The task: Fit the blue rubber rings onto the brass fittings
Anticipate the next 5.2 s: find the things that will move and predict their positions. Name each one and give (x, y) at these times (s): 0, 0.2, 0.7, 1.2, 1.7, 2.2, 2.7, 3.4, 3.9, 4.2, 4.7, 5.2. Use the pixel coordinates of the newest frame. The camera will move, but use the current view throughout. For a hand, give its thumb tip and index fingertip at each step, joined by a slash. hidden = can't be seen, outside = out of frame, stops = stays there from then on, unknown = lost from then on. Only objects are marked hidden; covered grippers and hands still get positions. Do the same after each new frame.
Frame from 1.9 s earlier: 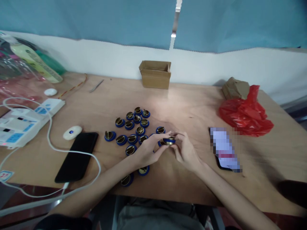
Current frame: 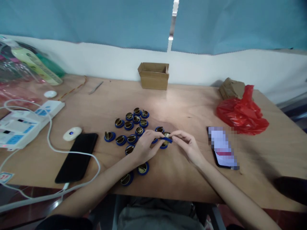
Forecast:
brass fitting: (167, 135) (170, 132) (173, 132) (163, 137) (166, 142) (165, 138) (166, 141) (169, 149) (166, 153) (168, 151) (169, 146) (165, 139)
blue rubber ring: (166, 139) (166, 145) (153, 135) (159, 133) (165, 132) (163, 129) (162, 130) (166, 136) (168, 137) (172, 135) (175, 134) (175, 134)
left hand: (163, 139)/(164, 138) (164, 141)/(166, 139) (160, 133)/(162, 135) (161, 135)/(164, 140) (167, 146)/(168, 140) (165, 142)/(167, 135) (165, 145)/(170, 136) (167, 153)/(173, 144) (165, 149)/(170, 147) (170, 156)/(170, 147) (168, 148)/(170, 147) (161, 136)/(162, 141)
right hand: (172, 137)/(170, 137) (177, 132)/(173, 128) (177, 143)/(174, 137) (172, 150)/(161, 147) (172, 140)/(171, 139) (172, 142)/(171, 143) (169, 142)/(174, 152) (178, 130)/(176, 124) (171, 136)/(168, 134) (172, 131)/(173, 134) (178, 129)/(174, 132) (167, 145)/(168, 134)

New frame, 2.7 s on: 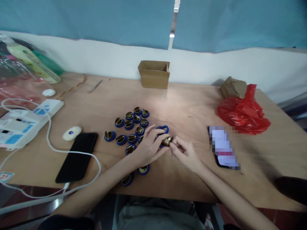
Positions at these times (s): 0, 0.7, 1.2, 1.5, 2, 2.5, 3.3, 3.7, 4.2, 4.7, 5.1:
brass fitting: (167, 141) (170, 149) (168, 154) (169, 151) (171, 146) (167, 140) (184, 131) (184, 131) (187, 129) stops
blue rubber ring: (163, 130) (167, 137) (169, 137) (172, 135) (176, 134) stops
brass fitting: (160, 130) (160, 130) (160, 130) (160, 130) (160, 130) (160, 130) (161, 130) (161, 130) (164, 129) (170, 135) (171, 135)
blue rubber ring: (161, 131) (161, 131) (161, 131) (161, 131) (161, 131) (161, 131) (162, 132) (162, 131) (167, 130) (170, 134) (171, 133)
left hand: (166, 145)/(171, 136) (168, 154)/(174, 145) (166, 149)/(171, 147) (171, 156)/(171, 147) (169, 148)/(171, 147) (162, 136)/(163, 141) (159, 133)/(164, 127) (164, 131)/(162, 131) (168, 130)/(169, 123) (174, 142)/(171, 133) (173, 140)/(170, 133)
right hand: (170, 142)/(175, 152) (179, 129)/(177, 124) (172, 136)/(169, 134) (173, 131)/(174, 134) (179, 129)/(175, 132) (168, 145)/(169, 134) (185, 127)/(186, 130) (186, 127)/(188, 128) (172, 138)/(173, 131) (173, 140)/(174, 132) (177, 139)/(178, 131)

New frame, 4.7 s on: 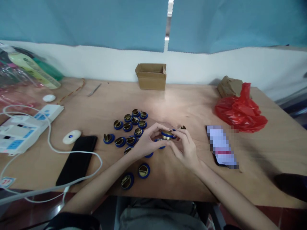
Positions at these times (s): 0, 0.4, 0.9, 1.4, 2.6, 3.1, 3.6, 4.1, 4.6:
brass fitting: (166, 135) (168, 136) (168, 137) (170, 136) (170, 135) (170, 134) (168, 129) (180, 119) (172, 124)
blue rubber ring: (167, 134) (168, 133) (168, 134) (170, 134) (171, 135) (170, 137) (166, 136) (160, 131) (166, 124)
left hand: (171, 142)/(168, 133) (170, 140)/(167, 134) (169, 139)/(171, 132) (167, 139)/(172, 130) (163, 137)/(165, 132) (167, 140)/(167, 137) (163, 134)/(164, 131) (162, 130)/(162, 129) (160, 127)/(163, 124)
right hand: (171, 140)/(171, 132) (174, 140)/(174, 131) (174, 139)/(173, 133) (175, 139)/(176, 134) (171, 139)/(175, 133) (172, 138)/(174, 135) (176, 133)/(172, 132) (182, 130)/(180, 120) (176, 138)/(167, 128)

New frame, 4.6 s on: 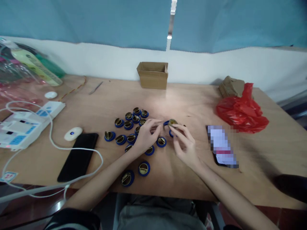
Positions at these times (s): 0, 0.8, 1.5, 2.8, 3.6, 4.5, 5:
brass fitting: (173, 123) (167, 129) (172, 135) (191, 127) stops
brass fitting: (161, 141) (161, 141) hidden (162, 142) (167, 137) (170, 134) (171, 138)
blue rubber ring: (161, 143) (161, 143) hidden (162, 144) (167, 133) (169, 131) (171, 135)
left hand: (161, 126)/(164, 122) (166, 131)/(170, 124) (169, 140)/(175, 126) (164, 147)/(164, 141) (166, 137)/(172, 127) (170, 140)/(173, 131) (173, 143)/(175, 132)
right hand: (176, 137)/(168, 127) (175, 136)/(173, 131) (170, 138)/(172, 131) (191, 128)/(191, 122) (170, 137)/(170, 134) (175, 137)/(174, 130) (176, 138)/(175, 133)

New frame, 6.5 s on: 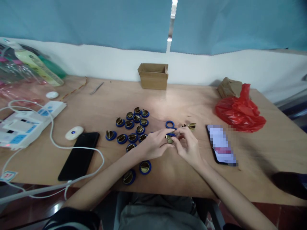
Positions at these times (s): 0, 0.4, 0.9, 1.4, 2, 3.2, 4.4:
brass fitting: (170, 138) (169, 133) (171, 133) (174, 130) (178, 127) (170, 137) (168, 147)
left hand: (172, 144)/(177, 130) (171, 144)/(175, 133) (167, 136)/(175, 123) (172, 137)/(173, 124) (168, 138)/(170, 128) (172, 142)/(174, 130) (174, 152)/(170, 145)
right hand: (174, 136)/(174, 135) (173, 138)/(172, 139) (174, 132)/(175, 135) (175, 131)/(180, 139) (178, 127)/(184, 131) (172, 132)/(174, 137) (192, 124)/(191, 128)

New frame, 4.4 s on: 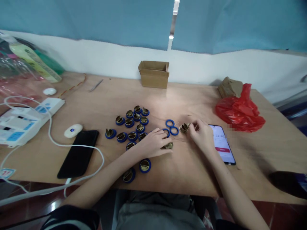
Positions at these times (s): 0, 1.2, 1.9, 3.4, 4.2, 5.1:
brass fitting: (168, 146) (166, 135) (166, 135) (166, 135) (166, 135) hidden
blue rubber ring: (166, 133) (163, 124) stops
brass fitting: hidden (149, 146) (149, 146) (153, 144) (157, 149) (172, 132)
blue rubber ring: hidden (149, 147) (149, 147) (153, 146) (156, 150) (171, 128)
left hand: (174, 151)/(170, 144) (156, 127)/(152, 130) (160, 128)/(156, 131) (160, 125)/(158, 131) (160, 124)/(159, 132) (172, 137)/(175, 130)
right hand: (192, 124)/(191, 127) (153, 163)/(152, 152) (153, 150)/(148, 144) (156, 144)/(153, 142) (155, 148)/(155, 149) (176, 130)/(175, 126)

